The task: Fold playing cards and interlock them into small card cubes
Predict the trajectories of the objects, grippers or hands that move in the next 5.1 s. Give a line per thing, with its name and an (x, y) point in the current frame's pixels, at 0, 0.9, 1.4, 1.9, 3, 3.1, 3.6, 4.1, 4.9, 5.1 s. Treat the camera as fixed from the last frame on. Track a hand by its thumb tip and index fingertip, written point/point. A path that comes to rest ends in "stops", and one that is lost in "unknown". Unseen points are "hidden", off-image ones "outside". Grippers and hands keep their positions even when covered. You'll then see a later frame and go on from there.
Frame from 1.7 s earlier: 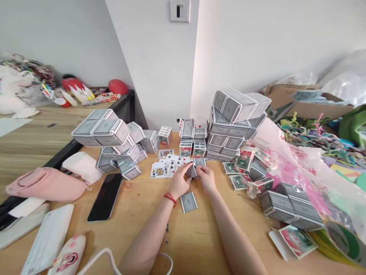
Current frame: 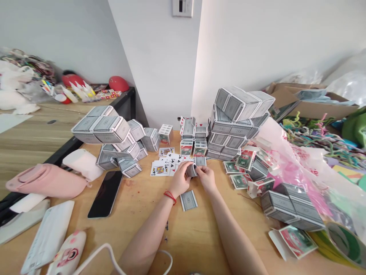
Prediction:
left hand: (188, 178)/(194, 164) (196, 180)/(196, 166) (195, 177)/(194, 164) (189, 173)/(191, 162) (190, 174)/(191, 163) (191, 175)/(192, 161) (185, 166)/(185, 163) (189, 169)/(187, 167) (187, 168)/(187, 163) (189, 168)/(189, 164)
right hand: (196, 167)/(195, 171) (196, 169)/(197, 173) (195, 169)/(197, 176) (192, 173)/(191, 170) (192, 173)/(191, 169) (192, 172)/(192, 168) (193, 170)/(193, 166) (200, 167)/(202, 167) (193, 171)/(194, 166) (191, 173)/(191, 170)

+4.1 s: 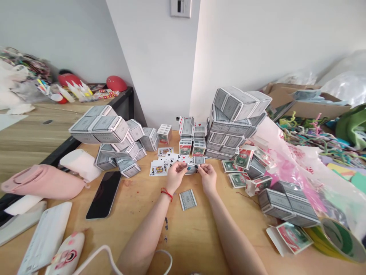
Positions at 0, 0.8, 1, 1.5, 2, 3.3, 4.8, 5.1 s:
grey-backed playing card with a court face: (192, 169) (190, 170) (190, 172) (188, 174) (187, 176) (189, 166) (190, 173) (191, 173)
right hand: (199, 167)/(201, 166) (192, 171)/(193, 166) (190, 172)/(190, 170) (189, 174)/(189, 174) (189, 173)/(188, 175) (191, 170)/(191, 176) (194, 168)/(192, 172) (194, 166)/(192, 173)

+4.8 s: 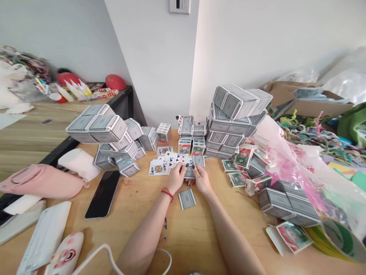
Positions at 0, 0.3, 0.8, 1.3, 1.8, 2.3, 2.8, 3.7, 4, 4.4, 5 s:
right hand: (193, 167)/(192, 171) (194, 166)/(191, 173) (193, 165)/(191, 173) (194, 166)/(192, 167) (191, 168)/(193, 169) (192, 168)/(193, 167) (193, 166)/(194, 170) (186, 171)/(186, 173) (187, 170)/(187, 174) (191, 167)/(190, 176) (190, 169)/(192, 167)

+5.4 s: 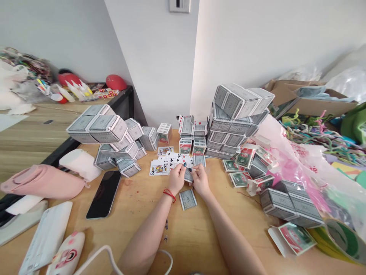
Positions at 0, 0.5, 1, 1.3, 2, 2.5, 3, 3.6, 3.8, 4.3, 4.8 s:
grey-backed playing card with a court face: (188, 174) (190, 170) (187, 169) (188, 173) (190, 173) (192, 171) (189, 173) (187, 171) (185, 172) (183, 172) (181, 166)
left hand: (186, 167)/(184, 175) (186, 167)/(186, 174) (183, 164)/(182, 170) (185, 165)/(186, 171) (189, 168)/(185, 177) (189, 167)/(188, 174) (186, 165)/(185, 174) (184, 165)/(182, 172) (185, 166)/(184, 171) (179, 162)/(185, 170) (177, 163)/(178, 167)
right hand: (191, 169)/(194, 170) (194, 167)/(194, 172) (190, 170)/(192, 178) (190, 169)/(191, 173) (194, 168)/(193, 173) (199, 164)/(196, 173) (193, 165)/(192, 176) (188, 173)/(188, 175) (187, 176)/(188, 177) (186, 175)/(188, 180) (193, 167)/(189, 174)

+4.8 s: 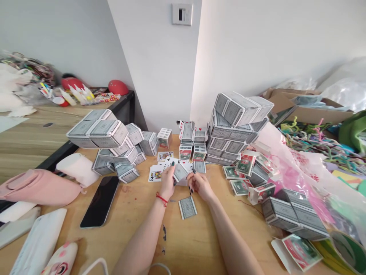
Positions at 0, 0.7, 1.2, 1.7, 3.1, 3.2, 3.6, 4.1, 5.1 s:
grey-backed playing card with a court face: (181, 173) (197, 168) (199, 168) (200, 168) (194, 169) (191, 171) (193, 174) (191, 175) (192, 172)
left hand: (177, 169)/(178, 173) (174, 172)/(172, 165) (172, 174)/(173, 163) (179, 174)/(183, 170) (177, 170)/(177, 163) (176, 170)/(178, 162) (191, 180)/(199, 179) (190, 197)/(194, 193) (178, 163)/(178, 160)
right hand: (193, 173)/(189, 181) (199, 168)/(196, 175) (202, 170)/(200, 179) (195, 170)/(192, 178) (199, 170)/(199, 171) (197, 171)/(197, 173) (198, 170)/(195, 174) (194, 175)/(193, 175) (197, 171)/(197, 170)

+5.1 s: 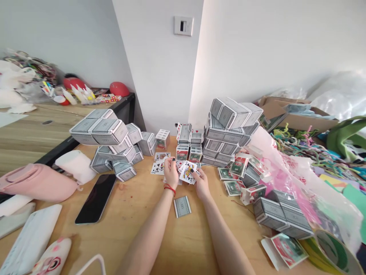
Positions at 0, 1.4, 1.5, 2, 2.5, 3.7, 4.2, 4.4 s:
left hand: (174, 163)/(175, 160) (184, 170)/(180, 173) stops

